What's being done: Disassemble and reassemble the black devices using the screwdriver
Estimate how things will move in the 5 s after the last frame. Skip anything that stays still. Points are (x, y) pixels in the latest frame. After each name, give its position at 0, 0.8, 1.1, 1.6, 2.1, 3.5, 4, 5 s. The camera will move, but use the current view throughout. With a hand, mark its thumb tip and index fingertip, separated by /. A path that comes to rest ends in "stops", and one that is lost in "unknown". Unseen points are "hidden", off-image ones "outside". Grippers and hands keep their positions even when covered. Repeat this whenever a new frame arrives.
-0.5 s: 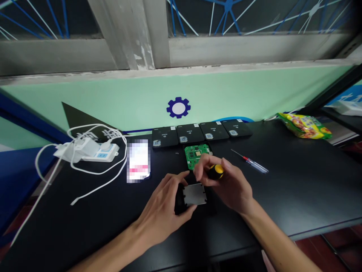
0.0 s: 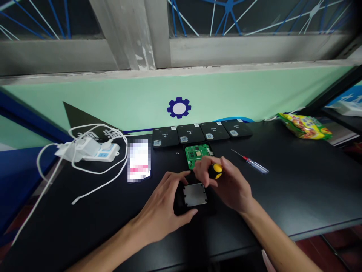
yellow and black screwdriver: (215, 172) (217, 167) (214, 167) (226, 158) (244, 157) (225, 192) (224, 187) (222, 181)
left hand: (191, 208)/(193, 177) (193, 218)/(196, 183) (193, 217)/(195, 181) (190, 192)/(194, 190) (183, 186)/(192, 182) (196, 212)/(190, 188) (194, 210)/(190, 187) (194, 209)/(192, 188)
right hand: (218, 158)/(207, 184) (224, 165)/(211, 164) (219, 164)/(213, 167) (233, 146)/(227, 160) (248, 141)/(242, 157) (228, 191)/(222, 191) (230, 183)/(221, 191) (228, 176)/(216, 181)

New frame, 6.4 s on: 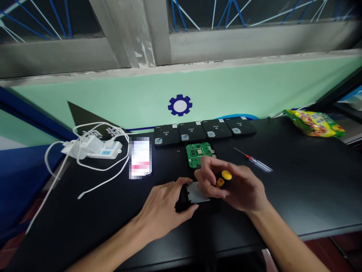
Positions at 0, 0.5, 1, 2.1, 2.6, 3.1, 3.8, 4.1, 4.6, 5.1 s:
yellow and black screwdriver: (222, 179) (218, 182) (220, 189) (243, 176) (241, 171) (244, 173) (234, 181) (244, 172) (237, 169) (226, 171)
left hand: (192, 204)/(190, 182) (193, 205)/(192, 186) (194, 206)/(194, 188) (197, 203)/(198, 200) (198, 203)/(196, 196) (194, 199)/(197, 197) (194, 199)/(196, 196) (195, 201)/(197, 196) (195, 202)/(194, 205) (174, 181)/(169, 194)
right hand: (227, 164)/(217, 186) (225, 175)/(212, 186) (216, 173)/(214, 197) (245, 158)/(250, 197) (244, 155)/(247, 189) (240, 157)/(250, 189) (231, 166)/(239, 199) (237, 157)/(249, 188) (234, 154)/(242, 182) (227, 155)/(232, 187)

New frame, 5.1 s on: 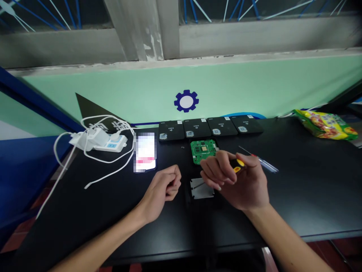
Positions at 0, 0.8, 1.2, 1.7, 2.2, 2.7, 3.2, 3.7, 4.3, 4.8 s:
yellow and black screwdriver: (235, 166) (217, 176) (211, 178) (208, 179) (211, 179) (208, 178) (213, 175) (217, 177) (215, 177) (221, 181)
left hand: (179, 175)/(173, 187) (198, 203)/(191, 191) (197, 204)/(192, 192) (198, 205)/(193, 191) (198, 205)/(194, 190) (198, 204)/(193, 192) (197, 204)/(193, 188) stops
right hand: (237, 151)/(240, 182) (224, 166)/(213, 186) (219, 173)/(209, 178) (215, 177)/(209, 175) (218, 176)/(211, 175) (214, 171)/(202, 185) (220, 169)/(210, 180) (219, 156)/(210, 182) (219, 173)/(207, 191) (222, 160)/(219, 199)

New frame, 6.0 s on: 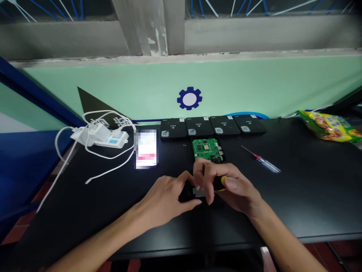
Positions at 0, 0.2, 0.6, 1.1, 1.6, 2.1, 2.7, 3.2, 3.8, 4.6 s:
yellow and black screwdriver: (219, 183) (216, 181) (219, 179) (216, 176) (222, 181) (221, 180) (219, 176) (225, 180) (222, 179) (224, 177)
right hand: (226, 180)/(212, 198) (223, 180)/(212, 177) (223, 160)/(210, 193) (224, 174)/(214, 177) (226, 161)/(212, 186) (229, 182)/(220, 180) (225, 170)/(216, 170) (223, 159)/(224, 194) (229, 180)/(220, 181) (229, 157)/(219, 196)

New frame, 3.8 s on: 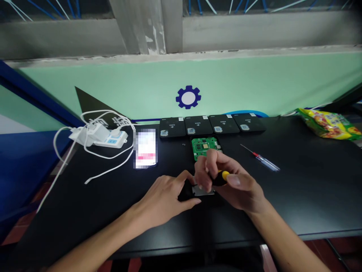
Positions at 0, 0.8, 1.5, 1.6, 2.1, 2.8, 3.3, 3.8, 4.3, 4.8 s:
yellow and black screwdriver: (221, 178) (223, 176) (220, 177) (221, 176) (217, 175) (219, 174) (217, 172) (218, 171) (229, 160) (238, 150)
left hand: (198, 201)/(193, 186) (199, 201)/(194, 185) (199, 201)/(195, 185) (199, 200)/(194, 184) (198, 200)/(193, 186) (198, 200)/(193, 184) (192, 189)/(194, 186) (192, 187)/(199, 186) (192, 184)/(194, 184) (187, 175)/(186, 179)
right hand: (227, 179)/(218, 180) (228, 156)/(218, 195) (224, 159)/(205, 196) (227, 162)/(204, 186) (223, 167)/(211, 189) (227, 167)/(214, 178) (221, 156)/(210, 187) (222, 156)/(212, 187) (238, 142)/(229, 177) (252, 133)/(240, 161)

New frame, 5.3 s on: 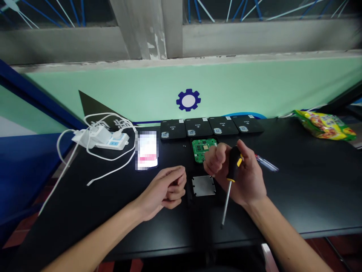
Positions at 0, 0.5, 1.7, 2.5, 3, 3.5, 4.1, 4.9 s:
yellow and black screwdriver: (233, 164) (258, 162) (250, 164) (255, 168) stops
left hand: (190, 170)/(176, 185) (174, 173)/(166, 181) (174, 161)/(173, 173) (170, 157)/(190, 158) (174, 155)/(195, 158) (180, 163)/(186, 161) (184, 166)/(188, 161) (187, 166)/(188, 166)
right hand: (243, 134)/(227, 165) (261, 160)/(255, 148) (247, 166)/(248, 156) (167, 196)/(164, 194) (175, 192)/(169, 194) (186, 169)/(177, 169) (187, 168)/(176, 164) (190, 157)/(188, 154)

